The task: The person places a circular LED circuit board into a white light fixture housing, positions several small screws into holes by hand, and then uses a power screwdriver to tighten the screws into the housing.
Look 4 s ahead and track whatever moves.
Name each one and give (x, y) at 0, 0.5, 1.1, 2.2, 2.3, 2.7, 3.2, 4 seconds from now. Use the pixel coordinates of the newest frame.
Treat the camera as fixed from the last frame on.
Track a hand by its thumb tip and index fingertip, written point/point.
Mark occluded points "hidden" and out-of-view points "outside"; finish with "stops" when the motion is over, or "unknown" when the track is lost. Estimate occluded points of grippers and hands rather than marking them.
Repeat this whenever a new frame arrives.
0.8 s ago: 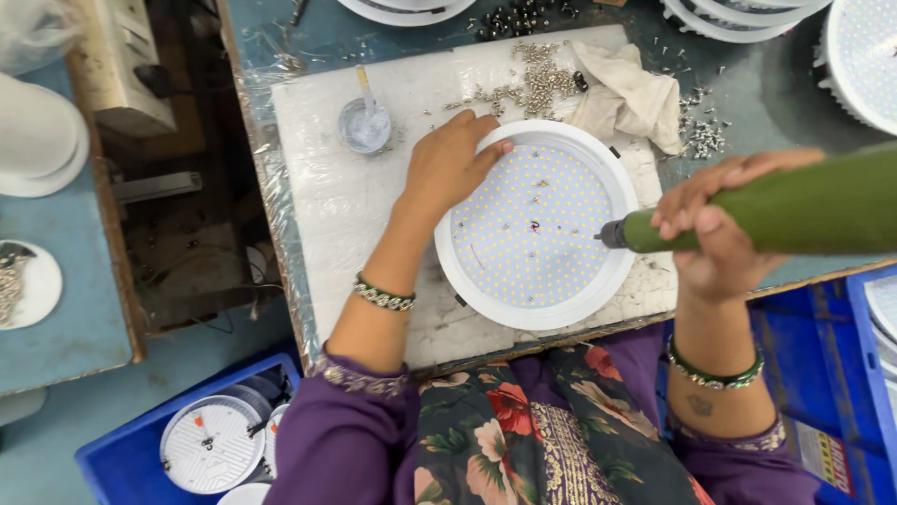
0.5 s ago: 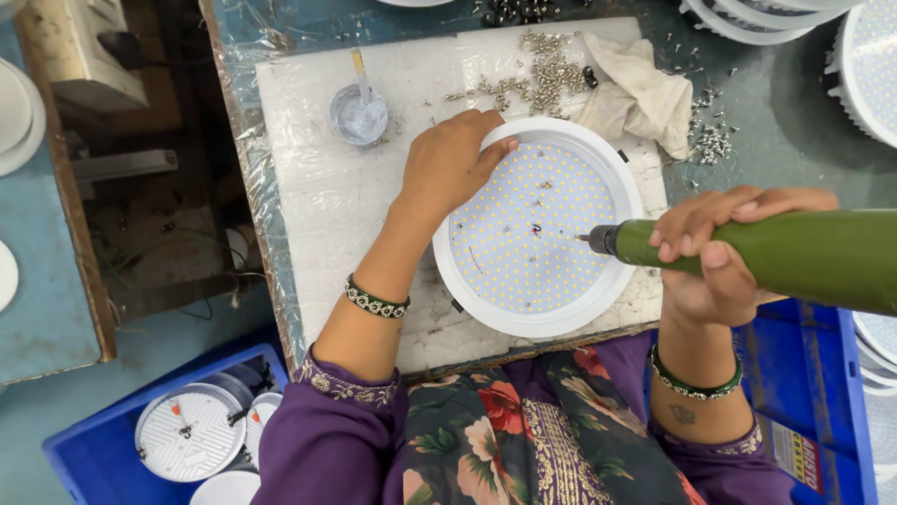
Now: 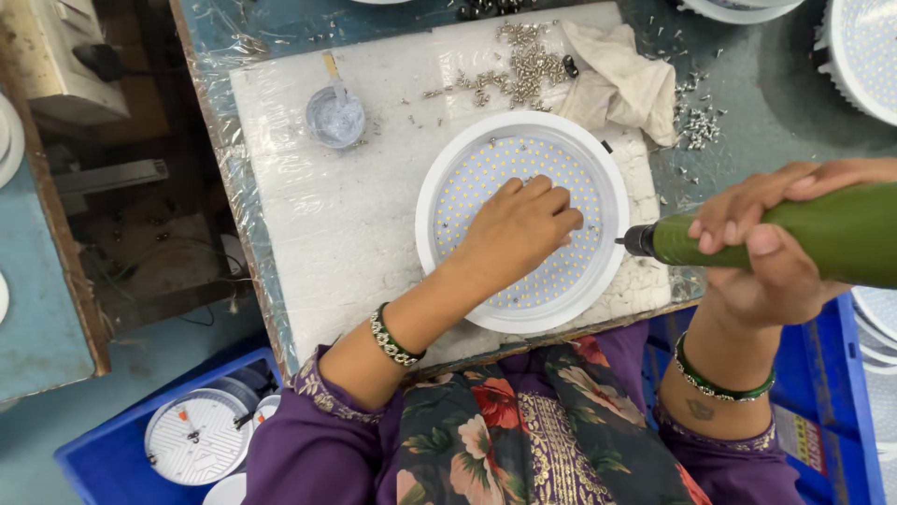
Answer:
green power screwdriver: (778, 236) (780, 245) (774, 242) (713, 219) (711, 215) (708, 212) (699, 208) (677, 242)
small silver screw: hidden (592, 225) (591, 225) hidden hidden (550, 232) (552, 232) (534, 244)
left hand: (565, 237)/(572, 224) (581, 228)/(586, 220) (581, 224)/(592, 218) (551, 228)/(568, 191) (549, 226)/(569, 191) (550, 225)/(570, 190) (539, 216)/(562, 182) (494, 155)/(485, 141)
right hand: (761, 226)/(800, 197) (835, 248)/(866, 195) (861, 251)/(871, 206) (664, 214)/(696, 191) (663, 213)/(698, 184) (652, 208)/(687, 180) (634, 198)/(671, 175) (614, 236)/(648, 209)

